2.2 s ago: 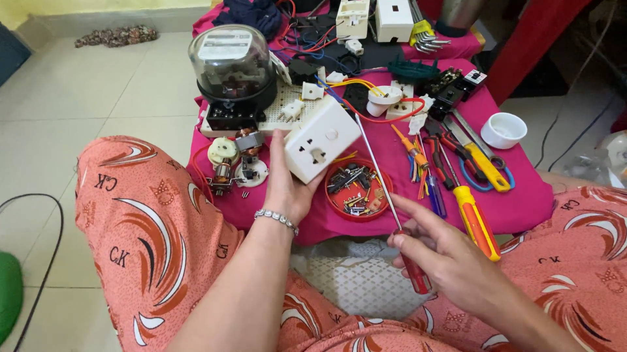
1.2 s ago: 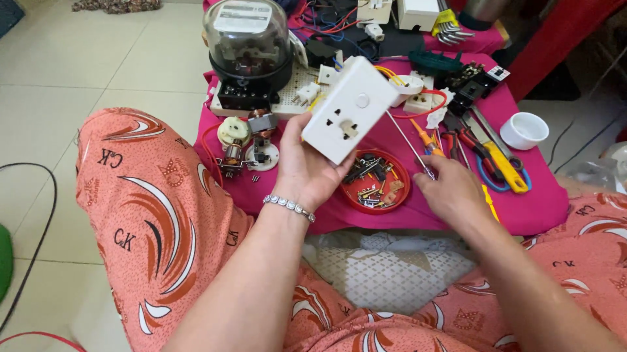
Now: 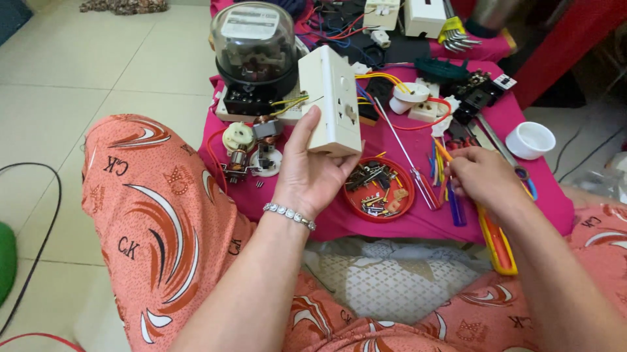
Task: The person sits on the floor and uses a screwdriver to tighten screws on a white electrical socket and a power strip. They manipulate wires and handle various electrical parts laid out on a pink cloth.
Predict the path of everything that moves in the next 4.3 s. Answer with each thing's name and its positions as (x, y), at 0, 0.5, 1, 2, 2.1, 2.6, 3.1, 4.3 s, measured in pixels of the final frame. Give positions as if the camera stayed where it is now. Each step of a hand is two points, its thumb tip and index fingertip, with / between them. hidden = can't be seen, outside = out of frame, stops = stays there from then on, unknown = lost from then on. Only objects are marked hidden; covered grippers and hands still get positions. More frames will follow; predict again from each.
white socket box with wires: (330, 102) (317, 129) (328, 141) (317, 137) (318, 131) (325, 129) (332, 131) (349, 137)
small orange screwdriver: (447, 156) (416, 152) (412, 191) (384, 201) (384, 200) (392, 212) (390, 215) (400, 209)
white socket cover frame: (343, 100) (330, 121) (340, 135) (330, 130) (332, 125) (346, 123) (358, 127) (381, 135)
left hand: (314, 115)/(334, 111) (296, 114)/(316, 129) (306, 116)/(326, 131) (317, 128)/(327, 127) (329, 132)/(307, 120) (347, 141)/(287, 106) (363, 147)/(290, 105) (379, 159)/(304, 108)
right hand: (457, 162)/(445, 163) (414, 152)/(407, 147) (406, 177)/(393, 154) (379, 187)/(363, 153) (377, 186)/(362, 153) (383, 187)/(366, 164) (380, 183)/(374, 157) (394, 183)/(379, 156)

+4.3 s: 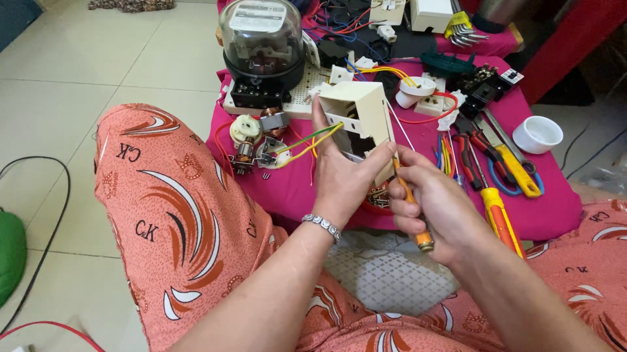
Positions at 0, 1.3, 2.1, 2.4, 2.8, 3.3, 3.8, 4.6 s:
white socket box with wires: (358, 127) (356, 125) (360, 122) (363, 120) (350, 124) (344, 123) (348, 126) (351, 127)
small orange screwdriver: (409, 198) (413, 164) (417, 161) (408, 165) (411, 160) (423, 162) (479, 160) (538, 128)
white socket cover frame: (390, 125) (384, 128) (390, 128) (395, 109) (381, 116) (361, 110) (430, 107) (500, 84)
left hand: (388, 148)/(314, 98) (378, 151)/(318, 88) (384, 149)/(320, 88) (391, 151)/(320, 92) (382, 144)/(309, 97) (355, 128)/(335, 116) (359, 128)/(347, 120) (359, 126)/(348, 122)
right hand: (403, 173)/(388, 147) (405, 133)/(385, 101) (409, 130)/(390, 93) (404, 131)/(391, 93) (398, 136)/(396, 98) (394, 155)/(390, 145) (468, 136)/(458, 139) (532, 112)/(520, 119)

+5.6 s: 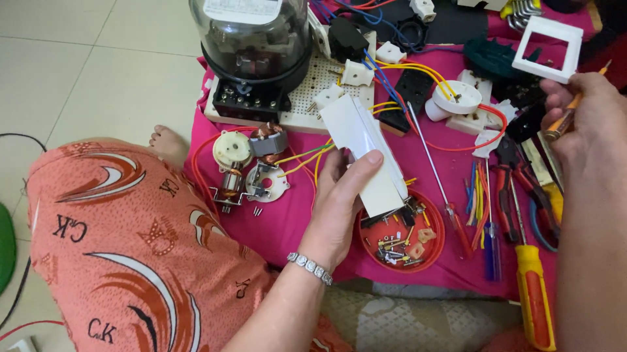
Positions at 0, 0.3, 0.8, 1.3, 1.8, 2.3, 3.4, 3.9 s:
white socket box with wires: (363, 154) (358, 158) (361, 156) (361, 159) (365, 161) (362, 154) (343, 183) (350, 173)
small orange screwdriver: (575, 104) (580, 74) (561, 52) (572, 48) (583, 44) (543, 257) (505, 332) outside
white socket cover frame: (548, 49) (522, 66) (525, 56) (536, 53) (529, 44) (525, 47) stops
left hand: (372, 160)/(370, 145) (366, 163)/(364, 153) (366, 161)/(367, 152) (368, 161)/(365, 152) (372, 166)/(370, 152) (340, 157)/(374, 141) (363, 200)/(330, 167) (361, 185)/(319, 142)
right hand: (581, 80)/(571, 74) (558, 75)/(565, 73) (543, 67)/(545, 69) (569, 50)/(557, 71) (556, 63)/(558, 64) (487, 164)/(486, 126) (463, 214)/(475, 202) (451, 229)/(453, 218)

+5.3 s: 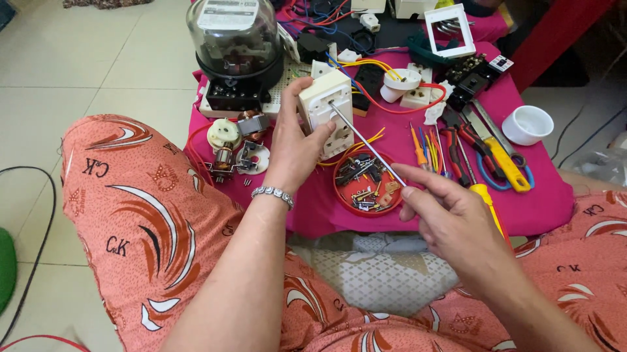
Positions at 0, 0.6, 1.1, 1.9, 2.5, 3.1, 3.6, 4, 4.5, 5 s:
white socket box with wires: (327, 114) (327, 114) (331, 116) (334, 117) (341, 108) stops
left hand: (328, 131)/(310, 82) (330, 132)/(300, 70) (331, 136)/(316, 85) (331, 134)/(319, 88) (340, 127)/(340, 74) (339, 120)/(337, 77) (341, 123)/(338, 81) (338, 119)/(335, 75) (342, 120)/(337, 77) (342, 122)/(338, 78)
right hand: (408, 192)/(393, 170) (418, 188)/(393, 171) (419, 190)/(385, 178) (404, 199)/(399, 172) (409, 198)/(381, 172) (401, 194)/(382, 174) (396, 206)/(387, 172) (417, 190)/(390, 179) (409, 213)/(407, 174) (403, 205)/(393, 185)

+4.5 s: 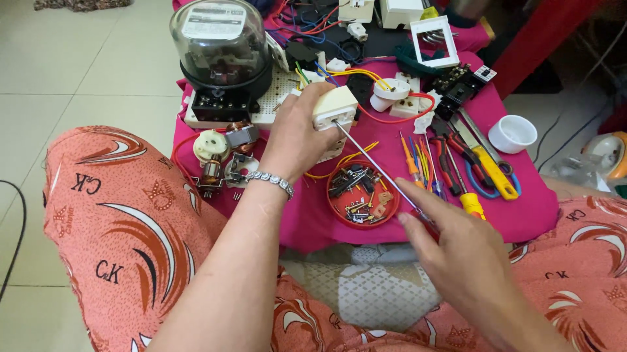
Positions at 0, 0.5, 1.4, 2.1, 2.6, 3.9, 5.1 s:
long red-handled screwdriver: (404, 195) (400, 207) (390, 218) (400, 232) (393, 229) (393, 221) (402, 185)
left hand: (337, 133)/(331, 89) (337, 135)/(332, 90) (337, 140)/(335, 96) (342, 146)/(338, 103) (335, 152)/(334, 105) (341, 144)/(329, 101) (339, 146)/(322, 92)
right hand: (407, 226)/(404, 187) (403, 219)/(390, 197) (391, 224)/(369, 215) (400, 215)/(372, 226) (390, 203)/(369, 220) (365, 188)/(362, 190) (365, 143)/(363, 155)

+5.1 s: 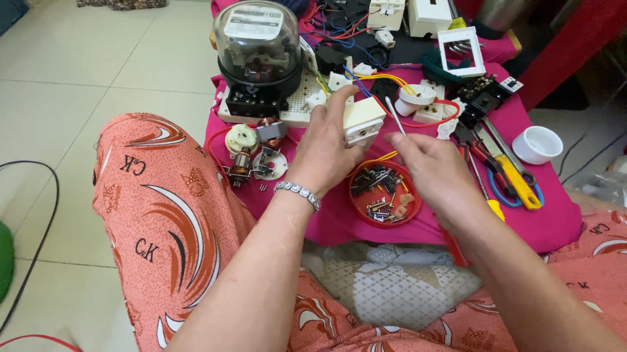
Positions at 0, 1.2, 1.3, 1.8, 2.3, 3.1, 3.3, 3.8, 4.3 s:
long red-handled screwdriver: (427, 182) (421, 196) (421, 196) (422, 203) (422, 205) (422, 198) (419, 197) (420, 191) (418, 176)
right hand: (393, 138)/(389, 151) (390, 164)/(387, 166) (390, 157)/(386, 165) (386, 158)/(379, 159) (380, 159)/(382, 158) (379, 150)/(377, 154) (383, 139)/(376, 153) (373, 137)/(378, 134) (370, 138)/(372, 138)

